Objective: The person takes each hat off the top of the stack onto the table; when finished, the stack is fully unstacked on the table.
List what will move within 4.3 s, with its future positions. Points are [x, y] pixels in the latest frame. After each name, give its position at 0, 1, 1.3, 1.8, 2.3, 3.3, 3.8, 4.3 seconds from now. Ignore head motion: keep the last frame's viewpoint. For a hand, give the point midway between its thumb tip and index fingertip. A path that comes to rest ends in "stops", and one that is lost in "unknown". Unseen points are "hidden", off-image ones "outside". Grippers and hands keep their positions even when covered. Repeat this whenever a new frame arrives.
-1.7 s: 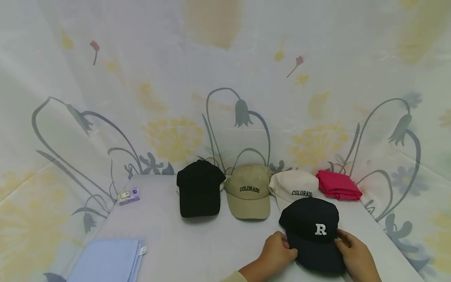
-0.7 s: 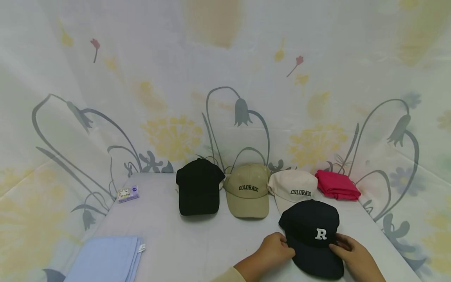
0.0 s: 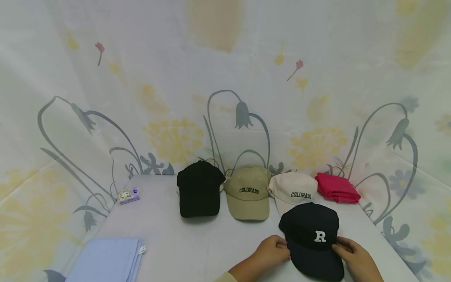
left hand: [288, 248] [252, 241] [243, 238] [225, 226] [203, 217] [182, 209] stops
right hand: [334, 238] [340, 223] [321, 219] [292, 214] [268, 213] [240, 209] [230, 200] [222, 193]

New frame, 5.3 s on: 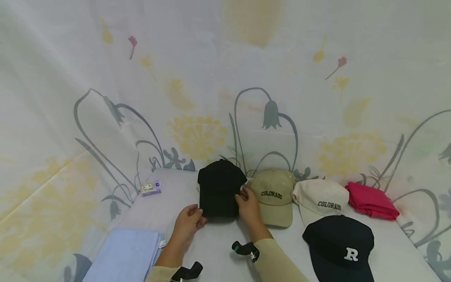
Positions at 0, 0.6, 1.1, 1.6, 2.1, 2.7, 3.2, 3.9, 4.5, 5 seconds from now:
plain black cap: [221, 189] [221, 190] [220, 193] [220, 197] [221, 203] [222, 211] [226, 214] [233, 219] [242, 223] [253, 227]
left hand: [203, 207] [203, 207] [203, 208] [204, 214] [204, 221] [207, 229] [208, 233] [215, 237] [222, 240] [232, 244]
right hand: [242, 190] [241, 191] [241, 194] [241, 196] [242, 201] [245, 206] [249, 211] [256, 216] [264, 220] [275, 224]

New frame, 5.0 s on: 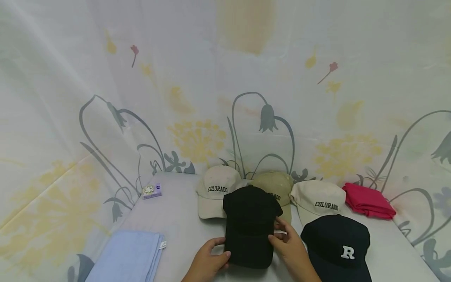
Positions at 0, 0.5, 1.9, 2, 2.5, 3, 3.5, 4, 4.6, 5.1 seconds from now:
plain black cap: [251, 226] [261, 231] [273, 237] [272, 237] [273, 238] [272, 239] [272, 238] [272, 237] stops
left hand: [231, 243] [240, 246] [255, 256] [256, 257] [256, 258] [255, 257] [255, 255] [244, 248] [222, 229] [204, 214]
right hand: [273, 224] [284, 228] [294, 237] [294, 236] [292, 237] [290, 238] [291, 239] [294, 237] [289, 231] [275, 228]

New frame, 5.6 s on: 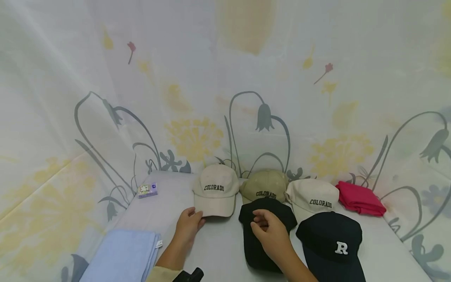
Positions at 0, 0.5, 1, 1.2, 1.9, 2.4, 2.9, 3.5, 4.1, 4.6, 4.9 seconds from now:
cream COLORADO cap: [215, 190] [215, 190] [214, 190] [214, 190] [213, 190] [213, 190] [212, 190] [209, 192] [208, 201] [208, 211] [206, 219]
left hand: [201, 209] [200, 209] [198, 208] [198, 208] [200, 208] [200, 208] [199, 208] [197, 212] [192, 222] [190, 233] [189, 241]
right hand: [253, 216] [238, 202] [235, 187] [234, 186] [233, 189] [231, 190] [229, 190] [227, 191] [225, 201] [225, 212] [224, 218]

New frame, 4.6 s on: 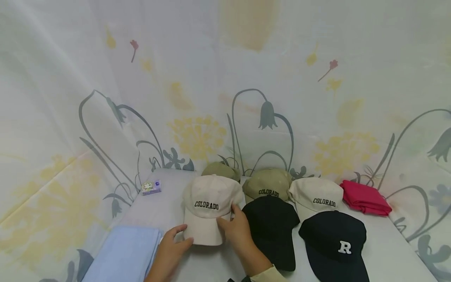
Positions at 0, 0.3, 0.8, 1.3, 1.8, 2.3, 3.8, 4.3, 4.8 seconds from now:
cream COLORADO cap: [210, 209] [208, 217] [207, 226] [209, 231] stops
khaki cap with black gothic R: [221, 171] [221, 171] [221, 171] [221, 171] [221, 171] [221, 171] [221, 171] [221, 171] [221, 181]
left hand: [192, 230] [192, 238] [191, 245] [192, 249] [194, 250] [194, 251] [184, 223] [192, 189] [202, 186]
right hand: [227, 210] [226, 216] [226, 225] [228, 231] [228, 231] [228, 233] [235, 211] [233, 184] [230, 186]

